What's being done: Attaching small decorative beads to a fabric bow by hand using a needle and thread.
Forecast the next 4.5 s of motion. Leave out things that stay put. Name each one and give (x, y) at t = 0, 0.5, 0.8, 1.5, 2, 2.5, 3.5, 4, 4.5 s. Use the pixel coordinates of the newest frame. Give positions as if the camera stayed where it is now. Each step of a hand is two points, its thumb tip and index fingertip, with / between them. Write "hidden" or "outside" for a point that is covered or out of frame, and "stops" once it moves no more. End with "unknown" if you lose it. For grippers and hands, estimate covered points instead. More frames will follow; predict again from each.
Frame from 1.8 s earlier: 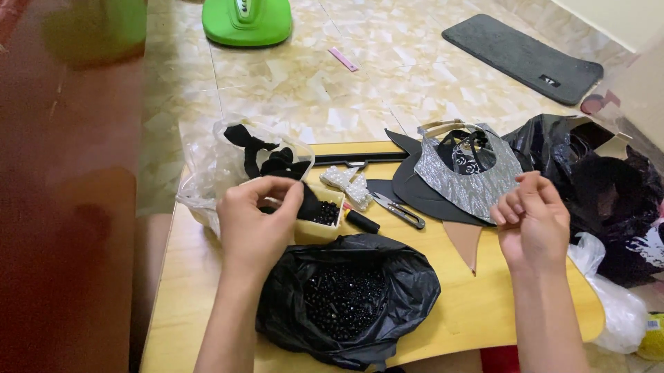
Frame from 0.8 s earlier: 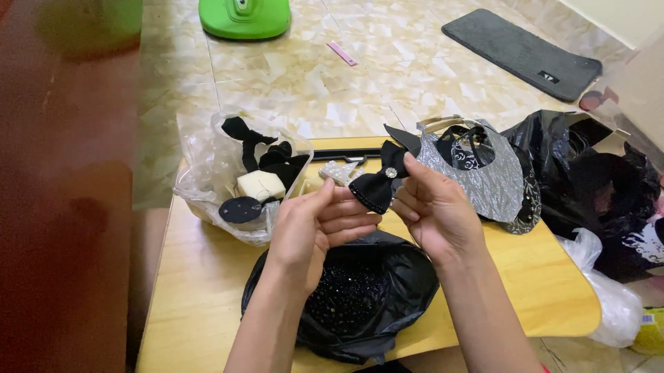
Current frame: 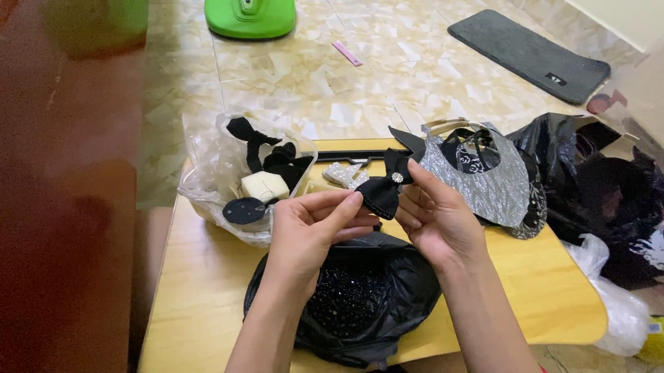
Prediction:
black fabric bow with rhinestone center: (391, 181) (386, 186) (383, 188) (359, 229) (240, 306) (240, 310) (239, 318) stops
sewing needle with black thread: hidden hidden hidden hidden (408, 217) (366, 254) (366, 227) (368, 228) (375, 218)
left hand: (356, 198)/(360, 197) (355, 193)/(357, 196) (356, 193)/(354, 195) (361, 215)/(351, 195) (241, 284)/(241, 268) (237, 262)/(231, 243) (341, 241)/(342, 237) (341, 237)/(336, 234) (359, 229)/(349, 221)
right hand: (414, 164)/(418, 181) (408, 168)/(419, 192) (405, 171)/(426, 200) (381, 205)/(389, 222) (415, 222)/(412, 230) (378, 266)/(374, 258) (377, 236)/(373, 235) (378, 238)/(373, 239) (386, 222)/(378, 221)

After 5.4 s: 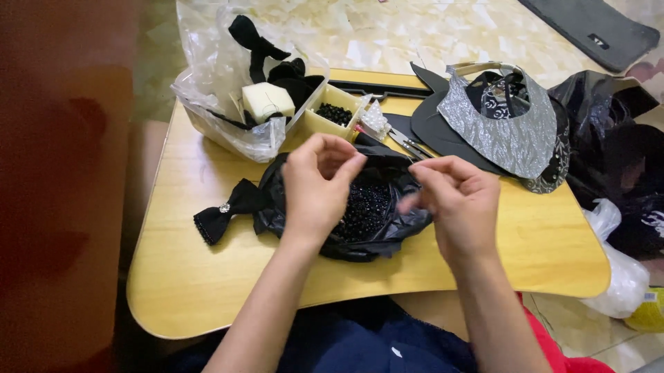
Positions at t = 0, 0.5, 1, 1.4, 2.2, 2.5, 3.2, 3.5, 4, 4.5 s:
sewing needle with black thread: (410, 164) (397, 191) (405, 185) (402, 175) (376, 212) (377, 195) (402, 171) (407, 170) (398, 162) (381, 168)
left hand: (362, 158)/(351, 152) (334, 177)/(342, 171) (345, 179)/(338, 175) (357, 165)/(351, 156) (341, 187)/(343, 186) (303, 185)/(314, 180) (350, 193)/(349, 186) (332, 200)/(341, 181) (368, 149)/(375, 160) (375, 153)/(387, 167)
right hand: (419, 167)/(414, 163) (411, 196)/(404, 194) (417, 191)/(411, 188) (411, 182)/(407, 179) (386, 221)/(384, 226) (382, 203)/(375, 207) (408, 179)/(402, 184) (413, 177)/(406, 181) (403, 169)/(397, 170) (389, 176)/(380, 177)

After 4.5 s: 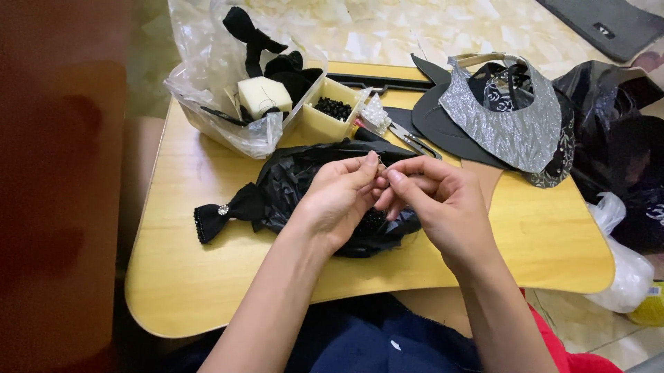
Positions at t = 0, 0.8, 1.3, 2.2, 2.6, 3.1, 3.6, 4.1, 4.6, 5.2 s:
sewing needle with black thread: (384, 166) (391, 169) (394, 170) (403, 169) (379, 175) (381, 176) (389, 174) (419, 160) (418, 159) (395, 170)
left hand: (378, 150)/(390, 164) (380, 161)/(387, 170) (383, 163)/(389, 171) (375, 162)/(375, 158) (369, 147)/(373, 154) (374, 149)/(376, 154) (384, 154)/(381, 157) (351, 175)/(368, 171) (367, 202)/(361, 193) (383, 157)/(373, 152)
right hand: (393, 173)/(383, 175) (401, 178)/(393, 177) (405, 179)/(396, 176) (409, 171)/(400, 161) (389, 184)/(380, 184) (392, 184)/(381, 185) (396, 181)/(387, 180) (429, 171)/(418, 165) (425, 171)/(416, 166) (402, 181)/(393, 174)

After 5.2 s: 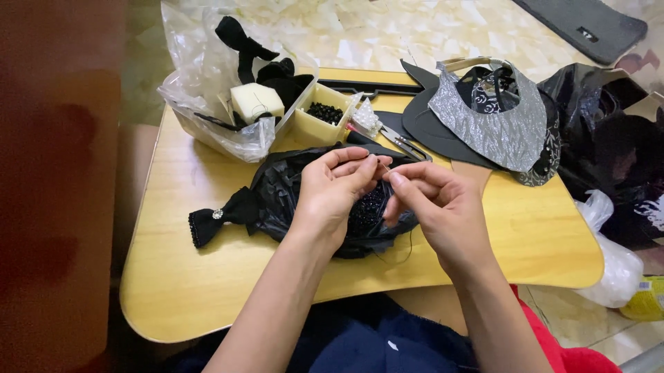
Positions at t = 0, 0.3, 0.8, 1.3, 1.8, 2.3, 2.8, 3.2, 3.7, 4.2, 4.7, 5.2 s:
sewing needle with black thread: (387, 169) (387, 168) (396, 172) (408, 161) (408, 163) (405, 162) (390, 165) (384, 169) (385, 169) (385, 169) (384, 169) (407, 164)
left hand: (376, 157)/(366, 153) (380, 158)/(368, 152) (384, 162)/(372, 149) (351, 190)/(348, 190) (349, 187)/(351, 184) (374, 201)/(365, 189) (372, 160)/(365, 157) (376, 155)/(370, 153) (379, 159)/(369, 152) (379, 160)/(369, 153) (377, 160)/(368, 153) (375, 183)/(373, 176)
right hand: (395, 179)/(386, 173) (396, 177)/(386, 172) (400, 174)/(398, 153) (415, 170)/(406, 164) (416, 171)/(407, 166) (413, 172)/(404, 166) (399, 174)/(390, 170) (392, 177)/(382, 173) (393, 179)/(383, 173) (392, 178)/(383, 172) (392, 177)/(382, 171) (411, 166)/(400, 156)

